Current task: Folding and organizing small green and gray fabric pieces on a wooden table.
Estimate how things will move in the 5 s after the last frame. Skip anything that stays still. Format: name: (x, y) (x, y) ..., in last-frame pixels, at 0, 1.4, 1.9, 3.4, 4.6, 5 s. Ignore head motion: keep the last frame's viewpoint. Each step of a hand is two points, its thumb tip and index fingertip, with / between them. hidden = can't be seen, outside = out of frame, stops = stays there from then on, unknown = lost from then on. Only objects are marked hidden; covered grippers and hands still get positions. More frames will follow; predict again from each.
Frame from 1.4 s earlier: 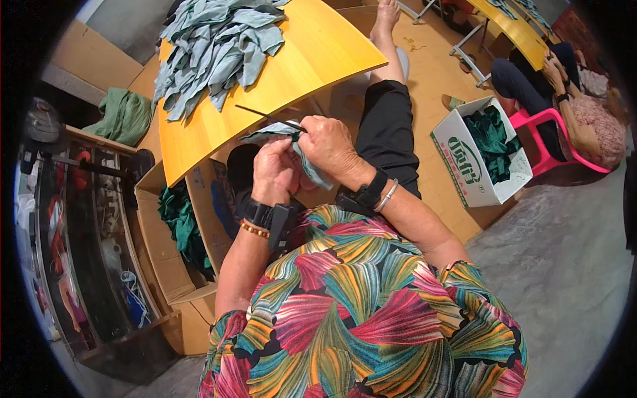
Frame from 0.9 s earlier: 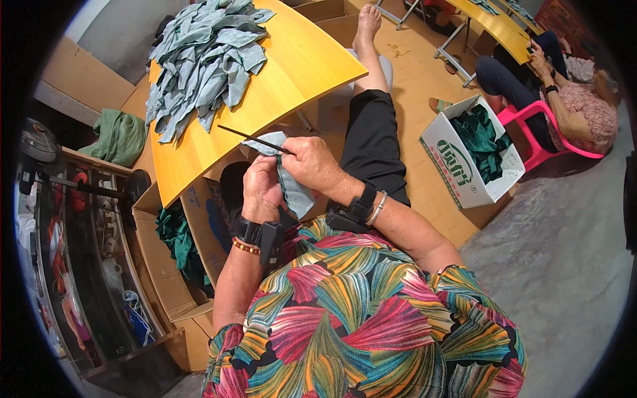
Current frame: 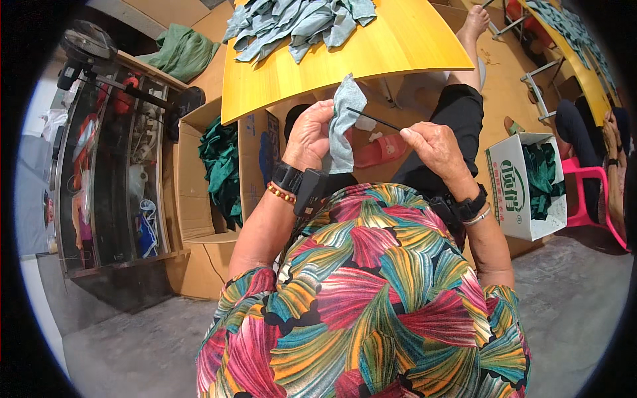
gray and green fabric piece: (343, 121) (352, 118) (345, 104) (336, 104) stops
thin black stick: (379, 121) (370, 128) (365, 114) (369, 109) (371, 119) (366, 112)
left hand: (334, 106)/(336, 101) (346, 97)/(354, 98) (329, 85)/(351, 90) (322, 88)/(336, 87) (318, 90)/(338, 93) (324, 93)/(337, 95)
right hand: (406, 131)/(410, 140) (383, 134)/(385, 161) (381, 124)/(383, 145) (401, 123)/(411, 137) (398, 126)/(403, 140) (392, 124)/(401, 136)

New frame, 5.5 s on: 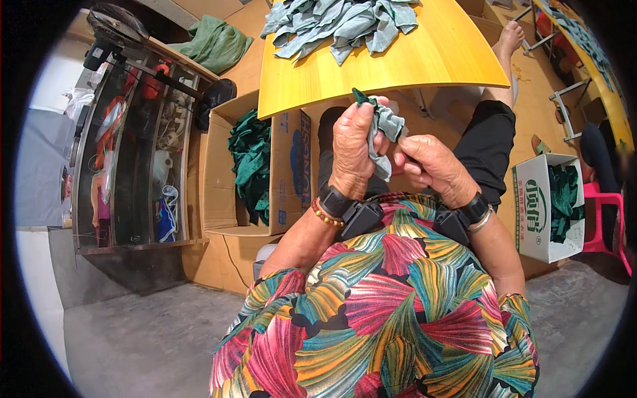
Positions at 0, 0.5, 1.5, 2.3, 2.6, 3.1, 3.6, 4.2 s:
gray and green fabric piece: (381, 124) (388, 124) (361, 117) (393, 128) (373, 122) (372, 133) (381, 104) (361, 109)
thin black stick: (399, 145) (403, 137) (415, 136) (406, 133) (403, 132) (406, 135) (394, 128) (412, 126)
left hand: (361, 102)/(382, 104) (383, 105)/(389, 107) (338, 92)/(364, 96) (389, 110)/(398, 113) (349, 95)/(375, 100) (364, 102)/(380, 107) (377, 105)/(390, 106) (350, 99)/(364, 97)
right hand: (404, 138)/(403, 165) (410, 135)/(411, 156) (449, 155)/(452, 166) (414, 142)/(413, 169) (419, 140)/(419, 163) (434, 147)/(445, 158) (407, 138)/(405, 162) (443, 140)/(449, 154)

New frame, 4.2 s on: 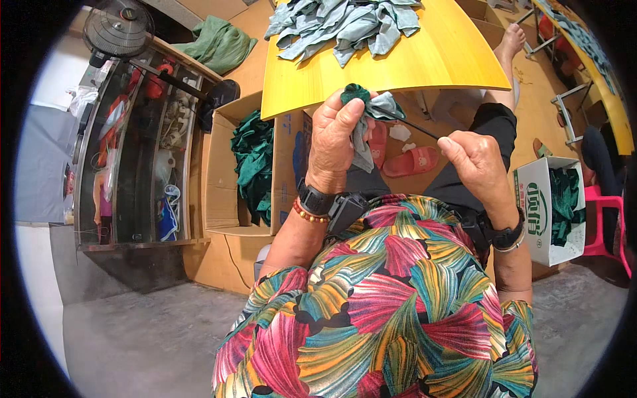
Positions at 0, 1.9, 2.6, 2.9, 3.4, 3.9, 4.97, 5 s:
gray and green fabric piece: (366, 109) (366, 118) (390, 99) (382, 103) (381, 101) (375, 94) (395, 110) (395, 110)
thin black stick: (416, 127) (400, 124) (410, 129) (406, 132) (399, 137) (399, 129) (416, 136) (417, 137)
left hand: (356, 99)/(369, 97) (347, 92)/(379, 99) (397, 109)/(412, 112) (407, 118)/(413, 128) (383, 104)/(396, 106) (387, 97)/(402, 118) (374, 96)/(396, 99) (369, 91)/(389, 93)
right hand: (446, 141)/(452, 155) (431, 144)/(437, 160) (418, 128)/(413, 154) (411, 128)/(411, 148) (409, 139)/(410, 160) (408, 135)/(406, 152) (423, 137)/(418, 154) (424, 138)/(420, 156)

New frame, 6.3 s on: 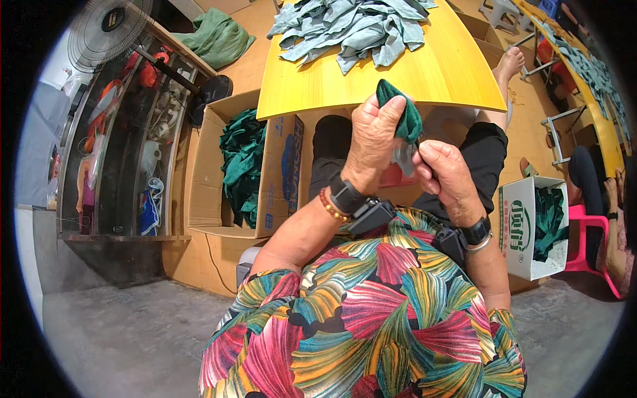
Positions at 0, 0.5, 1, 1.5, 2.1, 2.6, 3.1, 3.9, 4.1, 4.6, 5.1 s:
gray and green fabric piece: (407, 123) (400, 125) (401, 125) (402, 128) (400, 129) (396, 130) (401, 133) (400, 132) (398, 130) (388, 131) (394, 126)
left hand: (400, 98)/(407, 100) (383, 95)/(404, 114) (386, 100)/(388, 90) (394, 93)/(398, 105) (388, 100)/(403, 117) (381, 102)/(383, 96) (392, 93)/(396, 102) (382, 98)/(396, 109) (384, 102)/(395, 113) (363, 93)/(381, 100) (379, 97)/(390, 110)
right hand: (424, 145)/(418, 163) (424, 150)/(418, 167) (425, 150)/(421, 168) (418, 145)/(414, 163) (417, 149)/(413, 165) (419, 150)/(416, 166) (418, 147)/(414, 163) (419, 150)/(416, 167) (411, 150)/(407, 166) (415, 150)/(411, 166) (409, 146)/(405, 163)

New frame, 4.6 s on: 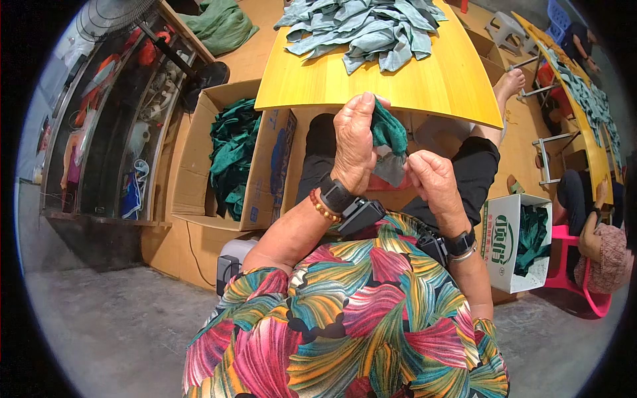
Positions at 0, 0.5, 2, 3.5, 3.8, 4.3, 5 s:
gray and green fabric piece: (389, 135) (395, 131) (386, 140) (394, 140) (395, 136) (400, 128) (419, 124)
thin black stick: hidden hidden hidden hidden hidden (414, 155) (426, 150)
left hand: (369, 95)/(385, 103) (384, 101)/(393, 114) (373, 101)/(387, 118) (380, 104)/(391, 117) (385, 104)/(391, 117) (383, 110)/(386, 110) (386, 127)/(392, 129)
right hand: (413, 156)/(407, 172) (407, 152)/(401, 168) (405, 156)/(400, 173) (413, 158)/(407, 174) (408, 155)/(402, 172) (421, 152)/(413, 168) (431, 149)/(422, 162)

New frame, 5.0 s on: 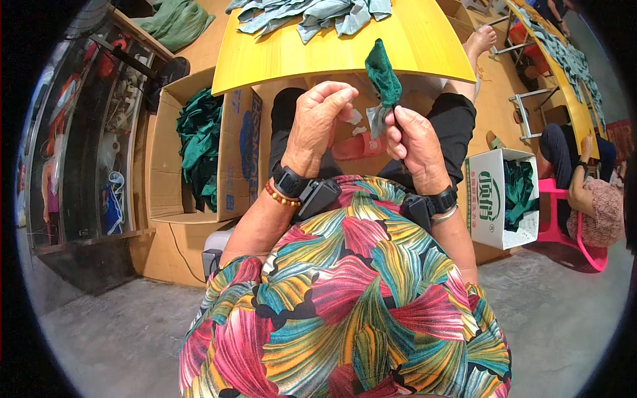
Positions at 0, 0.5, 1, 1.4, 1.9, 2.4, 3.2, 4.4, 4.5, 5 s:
gray and green fabric piece: (383, 84) (366, 78) (335, 69) (334, 73) (338, 77) (355, 80) (342, 82) (359, 99) (358, 100) (370, 136)
thin black stick: (394, 109) (378, 106) (361, 102) (372, 99) (371, 103) (375, 103) (372, 108) (390, 117) (388, 119) (392, 141)
left hand: (347, 90)/(354, 92) (367, 95)/(370, 90) (319, 59)/(337, 63) (317, 66)/(330, 66) (327, 72)/(334, 70) (351, 82)/(359, 83) (329, 76)/(343, 79) (334, 76)/(342, 78) (336, 73)/(345, 73) (372, 106)/(372, 106)
right hand: (400, 108)/(391, 122) (384, 101)/(378, 109) (394, 125)/(393, 130) (407, 123)/(407, 129) (405, 124)/(407, 131) (394, 121)/(395, 131) (404, 128)/(407, 135) (406, 126)/(402, 146) (405, 128)/(401, 147) (406, 145)/(403, 166)

